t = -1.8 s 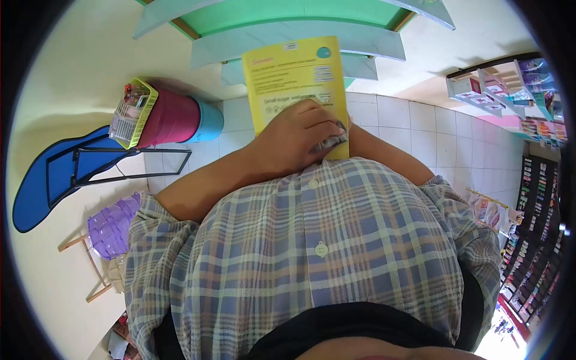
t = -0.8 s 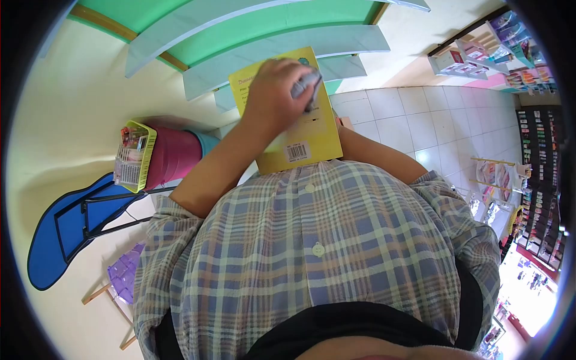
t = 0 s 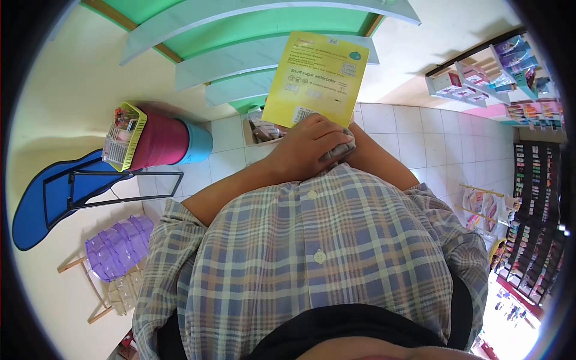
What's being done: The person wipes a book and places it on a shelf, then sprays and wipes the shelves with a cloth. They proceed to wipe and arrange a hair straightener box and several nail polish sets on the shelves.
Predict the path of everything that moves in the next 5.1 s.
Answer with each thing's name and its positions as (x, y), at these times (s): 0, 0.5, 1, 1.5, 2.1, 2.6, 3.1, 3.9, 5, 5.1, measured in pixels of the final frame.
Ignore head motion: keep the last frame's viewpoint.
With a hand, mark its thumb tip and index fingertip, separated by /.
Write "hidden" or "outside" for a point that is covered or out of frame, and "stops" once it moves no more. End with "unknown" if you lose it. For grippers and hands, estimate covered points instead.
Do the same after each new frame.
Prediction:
yellow dinosaur watercolor book: (331, 89) (338, 88) (345, 88) (340, 76) (328, 67) (310, 79) (305, 93) (306, 76) (344, 35) (314, 24)
gray cleaning cloth: (339, 148) (265, 116) (305, 120) (320, 106) (276, 89) (297, 81) (273, 82) (293, 97) (291, 106) (259, 104)
left hand: (338, 151)/(343, 137) (266, 108)/(261, 100) (306, 116)/(304, 104) (327, 102)/(319, 90) (281, 81)/(270, 74) (307, 83)/(303, 73) (274, 87)/(276, 72) (295, 104)/(297, 89) (329, 122)/(323, 72) (302, 109)/(297, 71)

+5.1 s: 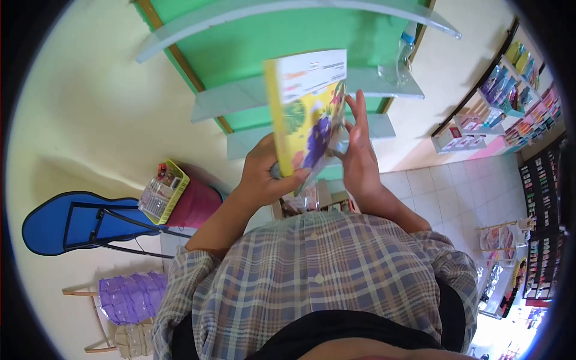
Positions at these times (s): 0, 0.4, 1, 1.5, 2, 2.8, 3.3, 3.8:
yellow dinosaur watercolor book: (308, 115) (307, 103) hidden hidden hidden hidden hidden hidden
gray cleaning cloth: (276, 171) (250, 151) outside hidden hidden hidden hidden hidden
left hand: (304, 174)/(301, 149) (271, 151)/(262, 119) unknown
right hand: (360, 123)/(356, 100) (366, 132)/(343, 100) unknown

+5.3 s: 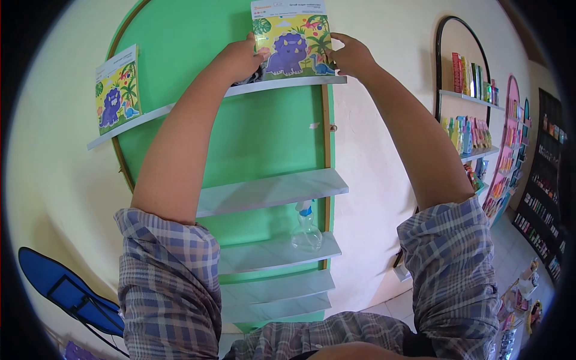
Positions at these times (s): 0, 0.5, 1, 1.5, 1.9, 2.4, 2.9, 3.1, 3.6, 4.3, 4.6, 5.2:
yellow dinosaur watercolor book: (292, 39) (294, 39) (293, 39) (295, 56) hidden hidden hidden hidden hidden hidden hidden hidden
gray cleaning cloth: (250, 77) (252, 76) (244, 76) (241, 68) (246, 263) (237, 251) (260, 243) stops
left hand: (273, 52)/(250, 32) (270, 53)/(251, 35) (261, 52)/(243, 38) (232, 37)/(224, 41) (227, 256)/(219, 254) (226, 259)/(223, 248) (261, 254)/(266, 239) (255, 261)/(254, 244) outside outside outside outside
right hand: (323, 51)/(330, 39) (323, 51)/(328, 39) (325, 50)/(337, 42) (345, 43)/(359, 49) (370, 221)/(369, 220) (355, 263)/(354, 269) (345, 290)/(344, 295) (341, 293)/(340, 296) (324, 329)/(325, 330) (296, 358)/outside outside outside

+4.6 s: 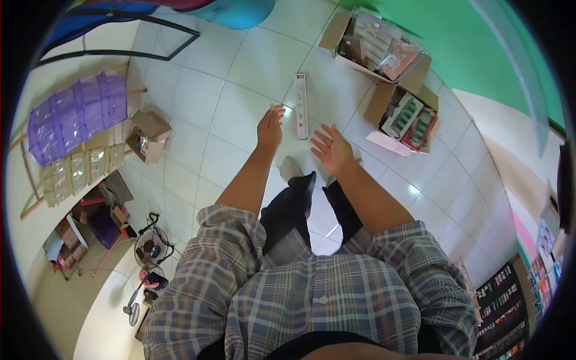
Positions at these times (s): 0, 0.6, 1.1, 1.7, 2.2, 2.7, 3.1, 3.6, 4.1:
long white hair straightener box: (301, 106) (306, 106) (308, 122) (347, 146) hidden hidden hidden hidden hidden
left hand: (273, 107)/(281, 107) (303, 92)/(304, 73) (285, 115)/(274, 107) (254, 114)/(263, 110) unknown
right hand: (336, 124)/(322, 127) (311, 128)/(309, 135) (327, 143)/(339, 125) (390, 146)/(392, 141) unknown

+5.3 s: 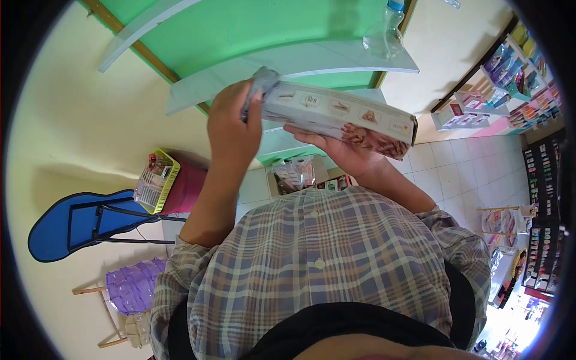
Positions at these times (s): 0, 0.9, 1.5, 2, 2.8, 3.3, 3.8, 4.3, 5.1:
gray cleaning cloth: (258, 90) (257, 85) (342, 152) (335, 140) (261, 111) (300, 122) (344, 165) (214, 74) (157, 93)
long white hair straightener box: (328, 117) (324, 107) (311, 144) (322, 146) (324, 157) (322, 155) (312, 166) (329, 126) (186, 36)
left hand: (269, 97)/(265, 82) (256, 114)/(260, 92) (312, 163)/(336, 138) (330, 163)/(337, 137) (272, 133)/(271, 118) (299, 143)/(299, 127) (319, 175)/(330, 157) (217, 77)/(206, 69) (78, 118)/(63, 102)
right hand: (345, 103)/(307, 102) (345, 98)/(308, 88) (339, 119)/(307, 129) (345, 119)/(324, 125) (327, 125)/(296, 130) (326, 126)/(299, 136) (320, 131)/(297, 148) (350, 115)/(296, 127) (392, 5)/outside

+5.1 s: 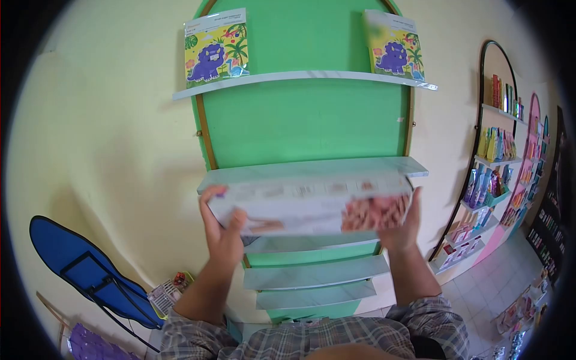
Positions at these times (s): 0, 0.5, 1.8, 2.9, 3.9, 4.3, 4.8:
long white hair straightener box: (311, 205) (310, 40) (313, 60) (310, 60) stops
left hand: (240, 210)/(221, 188) (259, 32)/(233, 42) (260, 63)/(246, 67) (256, 67)/(234, 69) (203, 66)/(186, 69) (204, 66)/(186, 70) (203, 60)/(187, 74)
right hand: (411, 197)/(384, 182) (384, 55)/(399, 40) (371, 71)/(379, 65) (373, 71)/(373, 68) (370, 68)/(380, 66) (376, 67)/(372, 64) (369, 71)/(381, 65)

